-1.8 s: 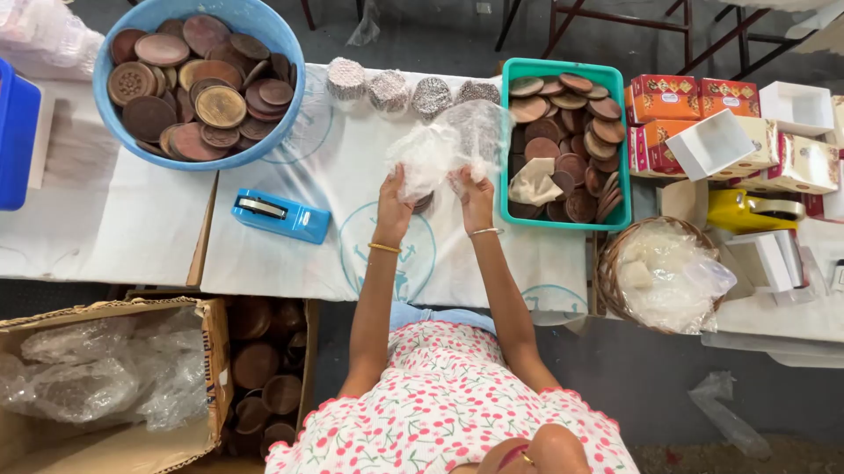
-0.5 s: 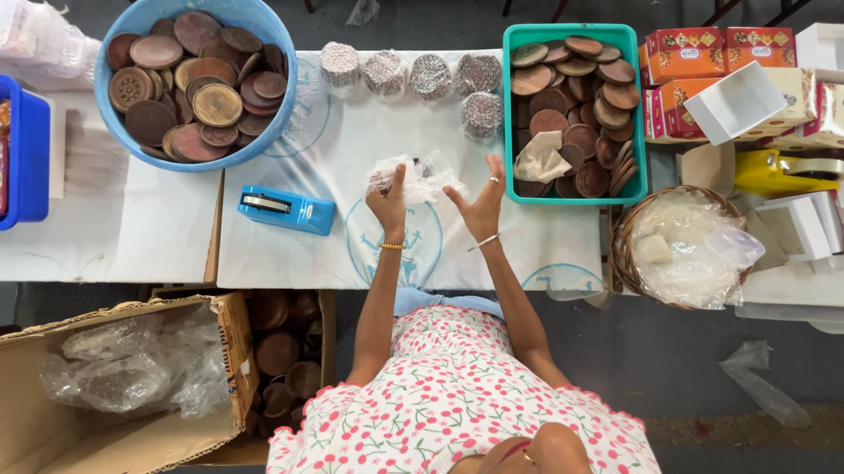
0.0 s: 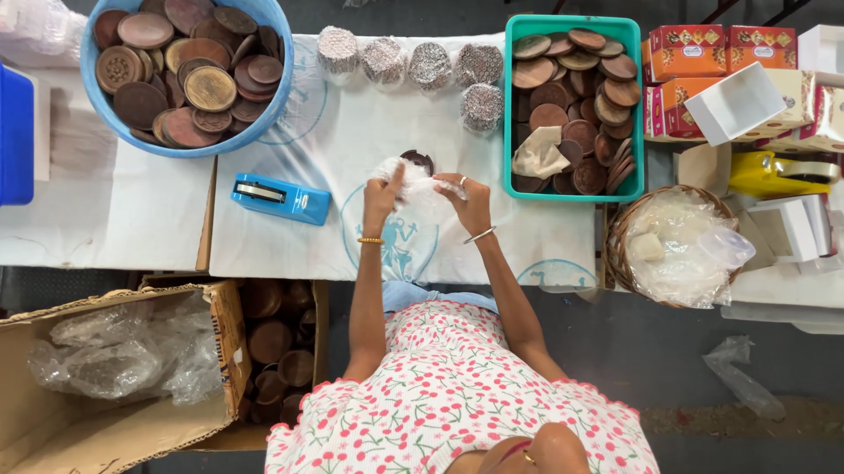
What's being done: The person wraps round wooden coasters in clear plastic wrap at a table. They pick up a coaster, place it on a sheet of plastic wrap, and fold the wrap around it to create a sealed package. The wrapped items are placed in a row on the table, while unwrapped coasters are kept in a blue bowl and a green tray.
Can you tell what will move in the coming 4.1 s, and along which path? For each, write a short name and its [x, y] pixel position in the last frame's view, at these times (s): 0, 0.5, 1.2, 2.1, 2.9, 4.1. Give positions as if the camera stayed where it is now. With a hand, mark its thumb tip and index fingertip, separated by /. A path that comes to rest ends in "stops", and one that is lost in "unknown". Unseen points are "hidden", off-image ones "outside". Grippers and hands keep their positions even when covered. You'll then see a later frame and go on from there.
clear plastic wrap sheet: [419, 188] [420, 172] [423, 202] [422, 203] [419, 160] [441, 203]
left hand: [398, 163]/[399, 185] [424, 183]/[433, 166] [407, 172]/[407, 173] [418, 171]/[415, 171] [426, 184]/[418, 174] [445, 198]/[434, 207]
right hand: [436, 188]/[437, 177] [443, 189]/[435, 174] [426, 203]/[429, 204] [430, 190]/[430, 188] [436, 187]/[437, 176] [447, 171]/[450, 167]

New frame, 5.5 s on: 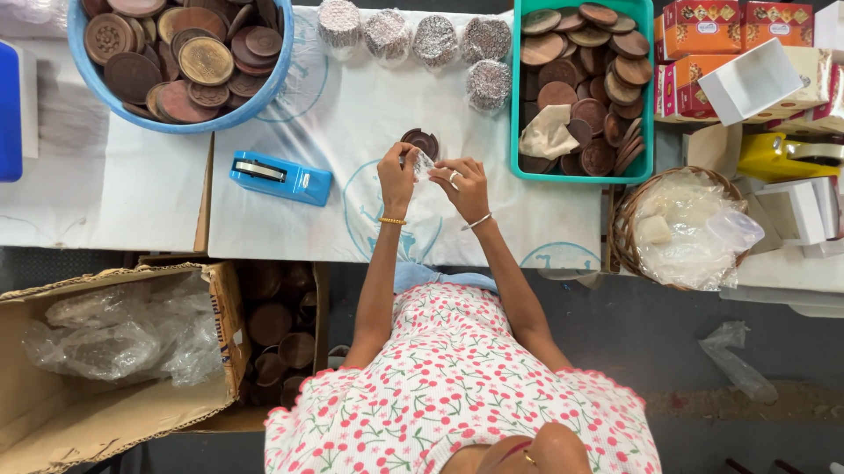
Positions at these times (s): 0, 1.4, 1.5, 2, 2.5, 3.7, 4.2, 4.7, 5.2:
clear plastic wrap sheet: [425, 178] [419, 194] [423, 199] [430, 178] [421, 187] [394, 194] [381, 187] [380, 187] [388, 190]
left hand: [416, 146]/[415, 150] [386, 159]/[385, 152] [394, 168]/[394, 160] [426, 177]/[419, 148] [423, 165]/[419, 164] [377, 156]/[377, 158] stops
right hand: [429, 179]/[430, 172] [451, 167]/[453, 161] [450, 169]/[462, 158] [434, 186]/[450, 145] [439, 184]/[452, 148] [631, 267]/[631, 262] [592, 282]/[615, 289] [594, 271]/[592, 288] [573, 287]/[598, 298]

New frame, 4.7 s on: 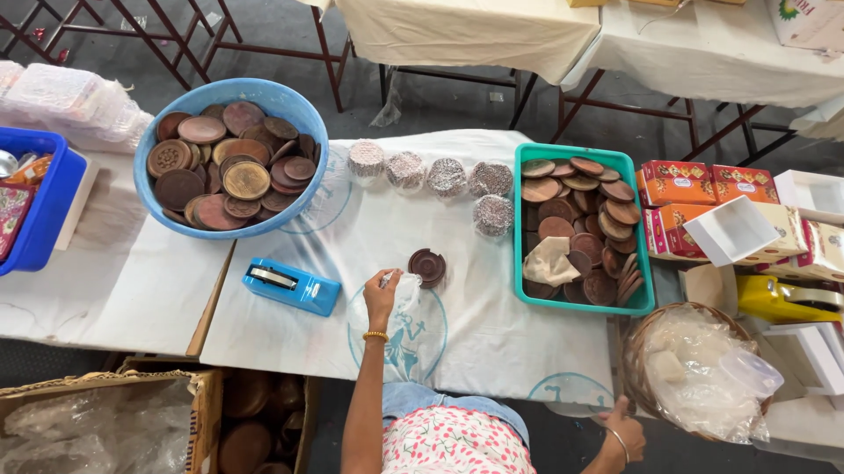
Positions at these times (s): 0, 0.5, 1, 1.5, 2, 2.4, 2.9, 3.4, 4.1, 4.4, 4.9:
clear plastic wrap sheet: [400, 298] [406, 301] [423, 304] [425, 305] [424, 316] [427, 318] [364, 269] [423, 282] [447, 305] [441, 310] [438, 312]
left hand: [398, 271]/[398, 271] [399, 271]/[401, 274] [405, 271]/[416, 278] [407, 267]/[412, 272] [395, 266]/[388, 275] [397, 271]/[401, 289] [403, 287]/[400, 287] [441, 318]/[441, 314] [431, 293]/[420, 276] [441, 291]/[433, 288] [431, 285]/[434, 282]
right hand: [616, 396]/[616, 417] [595, 415]/[624, 429] [546, 329]/[547, 318] [435, 322]/[431, 313] [468, 324]/[470, 322] [482, 294]/[484, 284] [487, 301]/[491, 296] [455, 290]/[448, 291] [451, 316]/[485, 268] [447, 293]/[450, 274] [452, 298]/[449, 284]

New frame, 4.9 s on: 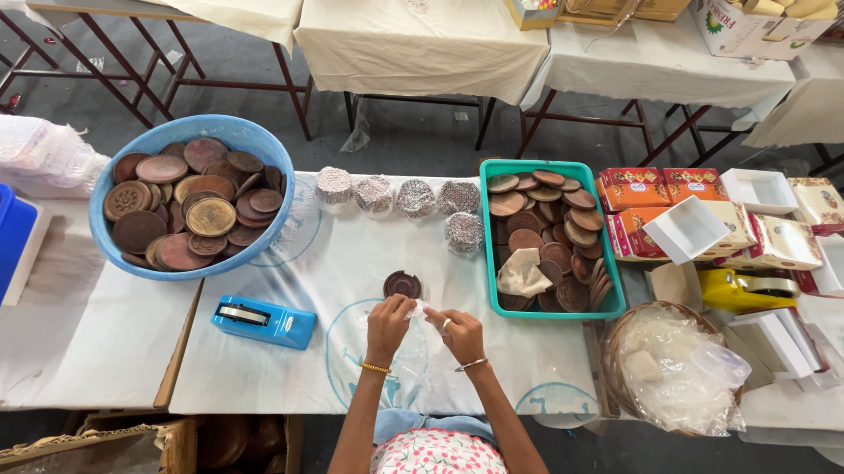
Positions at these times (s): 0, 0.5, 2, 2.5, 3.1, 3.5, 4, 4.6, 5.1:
clear plastic wrap sheet: [417, 336] [442, 331] [426, 348] [454, 342] [458, 329] [455, 344] [454, 334] [455, 334] [442, 310]
left hand: [408, 309]/[411, 306] [428, 324]/[430, 321] [385, 323]/[375, 323] [415, 328]/[407, 309] [448, 319]/[448, 314] [447, 317]/[445, 315] [436, 305]/[433, 303] [426, 304]/[427, 309] [439, 327]/[433, 321]
right hand: [430, 321]/[426, 307] [446, 304]/[451, 303] [482, 301]/[487, 306] [484, 295]/[484, 299] [463, 315]/[490, 314] [468, 312]/[491, 317] [464, 313]/[486, 316] [470, 309]/[486, 309] [452, 318]/[458, 306]

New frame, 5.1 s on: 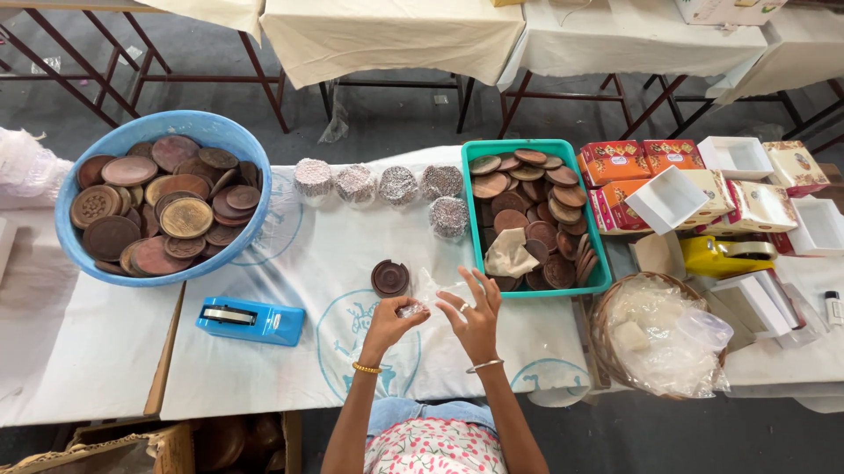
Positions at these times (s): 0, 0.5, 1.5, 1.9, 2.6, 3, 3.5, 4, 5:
clear plastic wrap sheet: [429, 296] [427, 312] [414, 276] [398, 293] [327, 295] [322, 295] [315, 310] [324, 303] [430, 314]
left hand: [427, 313]/[422, 308] [432, 319]/[423, 318] [428, 301]/[428, 300] [418, 296]/[413, 299] [358, 289]/[359, 289] [362, 286]/[363, 285] [358, 291]/[360, 287] [364, 291]/[365, 288] [406, 296]/[383, 292]
right hand: [439, 304]/[444, 291] [442, 302]/[448, 298] [434, 309]/[438, 304] [429, 311]/[429, 306] [688, 376]/[667, 380] [694, 436]/[708, 446] [687, 451]/[697, 450] unknown

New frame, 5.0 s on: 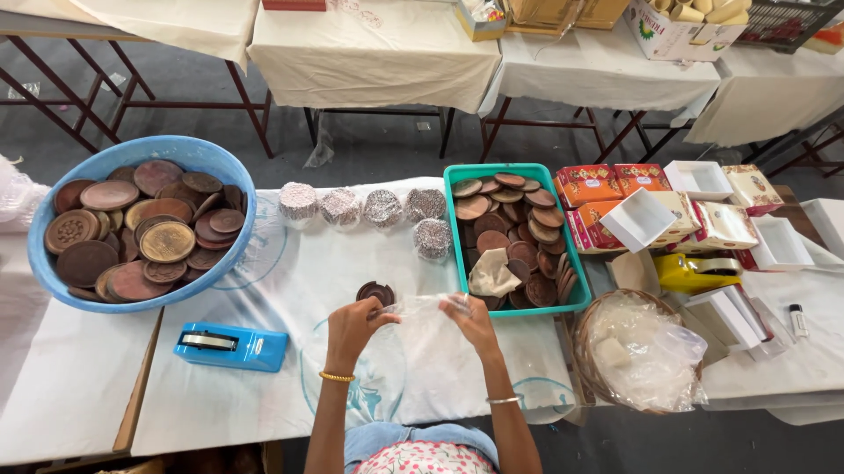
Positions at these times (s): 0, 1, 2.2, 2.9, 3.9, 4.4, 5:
clear plastic wrap sheet: [422, 336] [350, 391] [350, 296] [363, 326] [380, 323] [377, 328] [395, 324]
dark round wooden coaster set: [376, 296] [376, 296] [413, 321] [398, 329] [397, 323] [387, 322] [395, 325]
left hand: [398, 318]/[375, 314] [404, 388]/[388, 349] [372, 262]/[367, 261] [386, 344]/[395, 330] [398, 335]/[395, 309] [402, 345]/[395, 310] [402, 344]/[398, 303]
right hand: [442, 303]/[443, 302] [391, 312]/[410, 287] [405, 351]/[417, 303] [398, 318]/[410, 302] [429, 325]/[422, 334] [414, 315]/[428, 296] [400, 326]/[397, 311]

